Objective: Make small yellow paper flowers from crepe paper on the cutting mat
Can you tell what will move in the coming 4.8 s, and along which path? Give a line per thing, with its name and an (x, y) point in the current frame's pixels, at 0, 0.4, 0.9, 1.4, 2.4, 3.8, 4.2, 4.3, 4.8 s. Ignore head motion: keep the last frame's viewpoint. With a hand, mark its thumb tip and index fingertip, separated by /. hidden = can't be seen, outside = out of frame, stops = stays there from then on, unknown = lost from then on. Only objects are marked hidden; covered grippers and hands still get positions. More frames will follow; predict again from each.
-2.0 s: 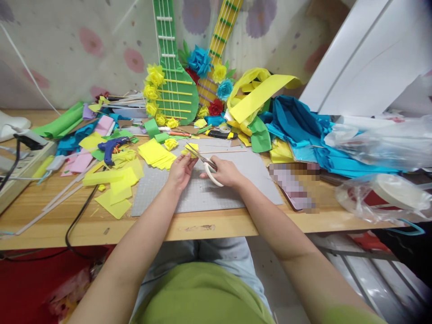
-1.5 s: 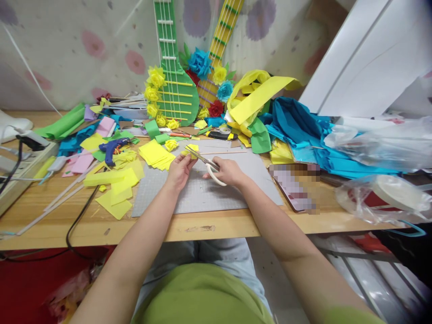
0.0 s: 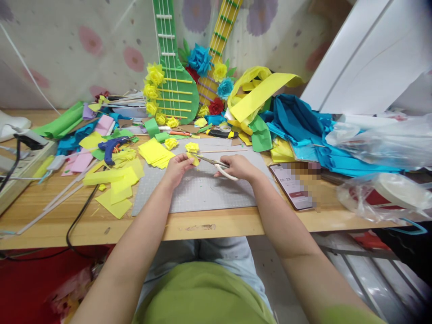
white-handled scissors: (218, 165) (219, 164) (220, 147) (218, 148) (217, 148) (219, 148) (219, 148) (219, 148) (215, 165)
small yellow crepe paper piece: (194, 159) (195, 160) (201, 168) (199, 156) (203, 162) (203, 160) (203, 159) (202, 159) (198, 165)
left hand: (196, 159)/(193, 160) (196, 160)/(194, 160) (203, 168)/(201, 169) (203, 158)/(199, 160) (198, 155)/(196, 157) (176, 148)/(170, 143) (206, 159)/(204, 160) (205, 158)/(203, 161) (198, 164)/(196, 165)
right hand: (215, 175)/(225, 170) (216, 175)/(226, 170) (211, 160)/(216, 158) (203, 159)/(212, 154) (208, 163)/(214, 156) (206, 161)/(214, 155) (206, 160)/(214, 155) (205, 160)/(213, 155) (213, 178)/(219, 169)

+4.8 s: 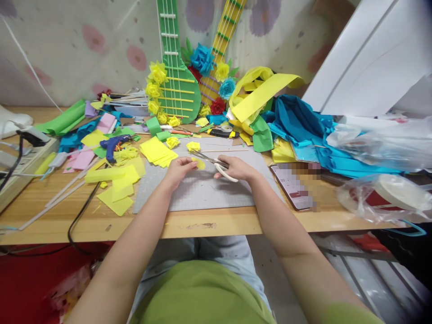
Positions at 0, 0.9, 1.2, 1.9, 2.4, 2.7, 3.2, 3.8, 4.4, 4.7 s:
white-handled scissors: (216, 164) (215, 169) (215, 169) (213, 160) (218, 149) (217, 147) (214, 148) (206, 164) stops
small yellow crepe paper piece: (199, 164) (200, 169) (200, 169) (203, 164) (202, 159) (201, 154) (199, 155) (187, 154) stops
left hand: (200, 163)/(197, 164) (200, 168)/(199, 166) (201, 168)/(199, 167) (202, 164)/(202, 163) (203, 163)/(203, 155) (205, 156)/(203, 158) (201, 155)/(197, 158) (190, 154)/(186, 157) stops
right hand: (214, 177)/(220, 168) (212, 179)/(219, 173) (213, 179)/(220, 173) (206, 163)/(206, 166) (206, 159)/(211, 156) (205, 156)/(212, 153) (206, 156)/(212, 155) (204, 175)/(211, 168) (205, 172)/(211, 168) (206, 172)/(212, 168)

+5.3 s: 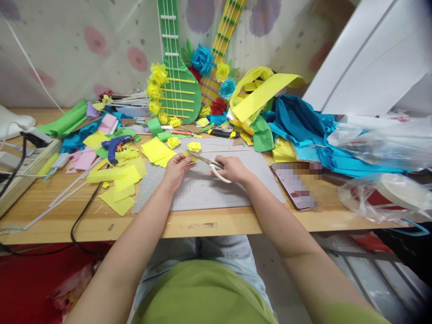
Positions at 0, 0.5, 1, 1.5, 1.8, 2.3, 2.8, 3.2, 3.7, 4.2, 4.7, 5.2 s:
white-handled scissors: (211, 165) (213, 165) (217, 163) (221, 148) (211, 153) (221, 145) (206, 154) (204, 144) (196, 165) (194, 164) (195, 164) (202, 158)
small yellow crepe paper piece: (186, 155) (188, 156) (190, 157) (197, 163) (201, 165) (207, 159) (206, 171) (195, 160) (178, 150) (178, 150) (178, 151) (182, 152)
left hand: (192, 158)/(188, 159) (193, 159)/(189, 161) (193, 159)/(189, 161) (198, 165)/(194, 169) (203, 167)/(199, 171) (200, 170)/(200, 170) (208, 168)/(202, 160) (195, 157)/(189, 154) (174, 150)/(175, 152) (176, 151)/(178, 151) stops
right hand: (209, 172)/(217, 169) (213, 172)/(219, 170) (213, 173)/(223, 169) (211, 160)/(217, 157) (202, 167)/(208, 159) (208, 155)/(214, 151) (203, 165)/(202, 159) (195, 151)/(201, 147) (191, 174)/(201, 165) (189, 172)/(200, 166) (191, 171)/(200, 166) (199, 162)/(208, 162)

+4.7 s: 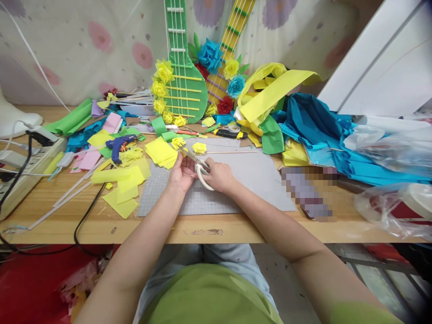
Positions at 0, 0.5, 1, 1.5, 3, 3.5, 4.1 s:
white-handled scissors: (200, 167) (207, 160) (238, 151) (243, 152) stops
small yellow crepe paper piece: (183, 152) (186, 153) (199, 160) (207, 162) (216, 158) (210, 162) (187, 158)
left hand: (181, 152)/(184, 152) (184, 153)/(184, 153) (200, 158)/(195, 157) (214, 164)/(205, 155) (188, 147)/(187, 149) (211, 161)/(210, 155) (186, 156)/(186, 152)
right hand: (195, 173)/(205, 168) (205, 164)/(213, 164) (241, 154)/(248, 149) (209, 167)/(212, 157) (217, 162)/(223, 154) (211, 165)/(215, 156) (241, 150)/(243, 146)

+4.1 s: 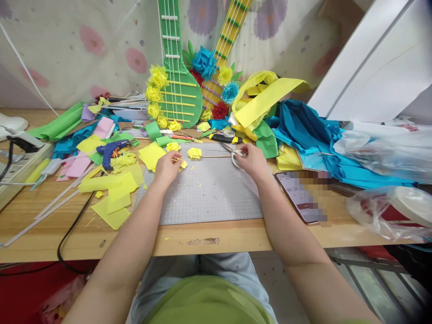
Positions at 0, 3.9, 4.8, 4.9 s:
blue hot glue gun: (109, 150) (197, 153) (208, 144) (211, 143)
green crepe paper strip: (121, 138) (191, 141) (112, 104) (56, 100)
left hand: (182, 161)/(182, 158) (186, 152)/(184, 145) (88, 122)/(94, 130) (33, 106)/(50, 113)
right hand: (237, 155)/(239, 152) (189, 153)/(187, 151) (208, 149)/(202, 150) (211, 146)/(206, 150)

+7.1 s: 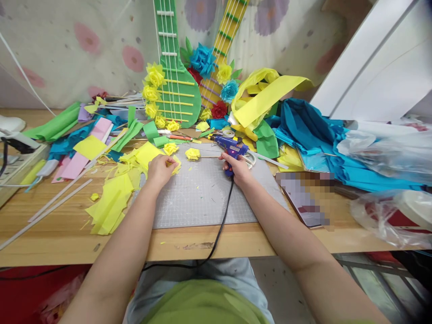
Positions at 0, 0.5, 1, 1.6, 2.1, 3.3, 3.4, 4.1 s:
small yellow crepe paper piece: (176, 166) (178, 162) (178, 163) (180, 160) (184, 160) (183, 156) (181, 153) hidden
blue hot glue gun: (231, 149) (230, 149) (231, 150) (216, 161) (211, 162) (228, 151) (231, 148) (233, 148)
left hand: (177, 164)/(174, 164) (180, 168)/(174, 168) (180, 166)/(175, 166) (183, 161)/(176, 156) (186, 162)/(178, 155) (183, 158)/(176, 151) (181, 155)/(175, 147) (190, 150)/(196, 148)
right hand: (223, 153)/(223, 155) (222, 154)/(222, 156) (222, 154)/(223, 156) (210, 170)/(213, 169) (207, 170)/(207, 166) (221, 154)/(223, 163) (226, 150)/(225, 160) (228, 149)/(226, 158)

